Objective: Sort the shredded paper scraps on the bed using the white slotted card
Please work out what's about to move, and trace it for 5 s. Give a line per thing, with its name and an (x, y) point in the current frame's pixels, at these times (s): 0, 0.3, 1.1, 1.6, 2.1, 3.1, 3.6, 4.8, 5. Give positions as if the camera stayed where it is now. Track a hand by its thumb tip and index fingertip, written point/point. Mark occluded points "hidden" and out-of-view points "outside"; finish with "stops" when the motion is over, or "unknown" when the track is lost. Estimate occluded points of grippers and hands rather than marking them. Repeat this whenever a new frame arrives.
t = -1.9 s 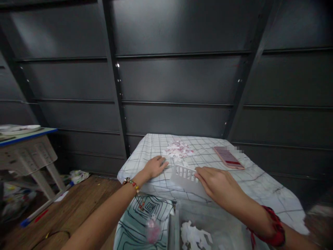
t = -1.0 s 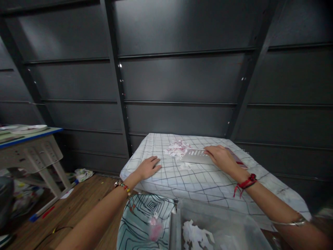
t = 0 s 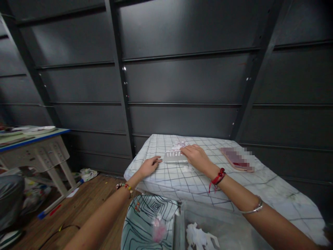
white slotted card: (176, 157) (176, 157) (186, 157) (204, 156) (204, 161) (203, 167) (209, 168) (198, 151) (199, 153)
left hand: (158, 163)/(161, 157) (158, 163)/(161, 157) (163, 168)/(163, 162) (164, 169)/(165, 163) (178, 171)/(175, 162) (176, 170)/(174, 162) stops
right hand: (183, 152)/(181, 153) (183, 153)/(182, 155) (194, 151)/(192, 152) (212, 151)/(209, 152) (213, 155)/(210, 155) (213, 162)/(209, 164) (220, 162)/(214, 164) (211, 149)/(203, 145) (212, 152)/(203, 147)

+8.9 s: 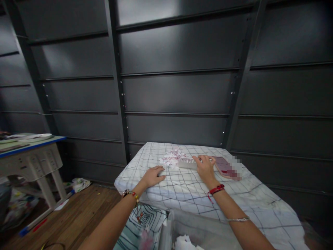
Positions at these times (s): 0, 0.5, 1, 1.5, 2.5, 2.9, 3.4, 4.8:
white slotted card: (189, 163) (190, 164) (190, 164) (190, 164) (186, 164) (188, 164) (188, 165) (194, 171)
right hand: (200, 162)/(193, 158) (202, 163)/(194, 158) (202, 162)/(195, 158) (202, 163)/(195, 158) (198, 162)/(191, 159) (199, 163)/(192, 159) (200, 163)/(193, 159) (205, 166)/(198, 164)

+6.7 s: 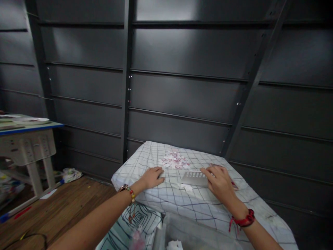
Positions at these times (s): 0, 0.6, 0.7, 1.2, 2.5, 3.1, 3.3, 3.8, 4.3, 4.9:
white slotted card: (195, 178) (189, 174) (188, 175) (184, 173) (172, 194) (196, 170) (192, 168) (189, 171) (186, 175) (199, 193)
left hand: (164, 179)/(164, 173) (164, 179)/(164, 173) (164, 179)/(164, 173) (163, 177)/(164, 174) (151, 181)/(152, 173) (150, 182)/(152, 174) (160, 175)/(160, 168) (172, 184)/(169, 171) (172, 185)/(169, 171) unknown
right hand: (210, 175)/(200, 170) (203, 172)/(193, 166) (202, 172)/(193, 167) (199, 170)/(189, 167) (192, 190)/(179, 183) (209, 168)/(202, 164) (206, 166)/(199, 163) (199, 169)/(194, 168) (201, 171)/(194, 172) (214, 187)/(206, 190)

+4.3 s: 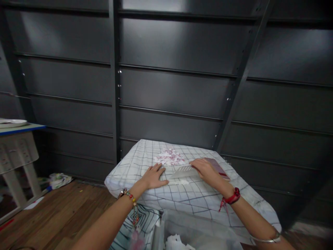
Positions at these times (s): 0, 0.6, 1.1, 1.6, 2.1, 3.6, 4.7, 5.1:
white slotted card: (182, 172) (195, 188) (192, 168) (189, 173) (200, 191) (174, 161) (178, 161) (183, 162)
right hand: (196, 166)/(190, 167) (209, 181)/(201, 185) (202, 162)/(197, 162) (202, 169)/(195, 169) (217, 188)/(206, 186) (184, 161)/(177, 155) (188, 160)/(181, 155) (192, 159)/(186, 155)

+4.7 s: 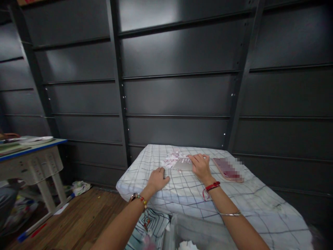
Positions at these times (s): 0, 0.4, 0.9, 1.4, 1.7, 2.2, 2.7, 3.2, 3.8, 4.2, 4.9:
white slotted card: (184, 164) (189, 164) (189, 164) (190, 164) (189, 165) (189, 164) (190, 165) (190, 163) (191, 160) (189, 161) (205, 165)
left hand: (168, 177)/(166, 172) (168, 177)/(166, 172) (167, 177)/(166, 172) (167, 177)/(166, 172) (168, 177)/(166, 172) (170, 179)/(176, 171) (171, 181)/(180, 174) (172, 181)/(181, 174) (171, 181)/(179, 171) (168, 177)/(172, 166) (159, 175)/(157, 168)
right hand: (194, 162)/(187, 157) (198, 160)/(191, 157) (200, 160)/(192, 157) (200, 160)/(192, 158) (199, 161)/(192, 158) (199, 160)/(192, 158) (198, 160)/(192, 158) (200, 160)/(193, 157) (200, 160)/(193, 155) (200, 160)/(193, 155) (214, 161)/(206, 157)

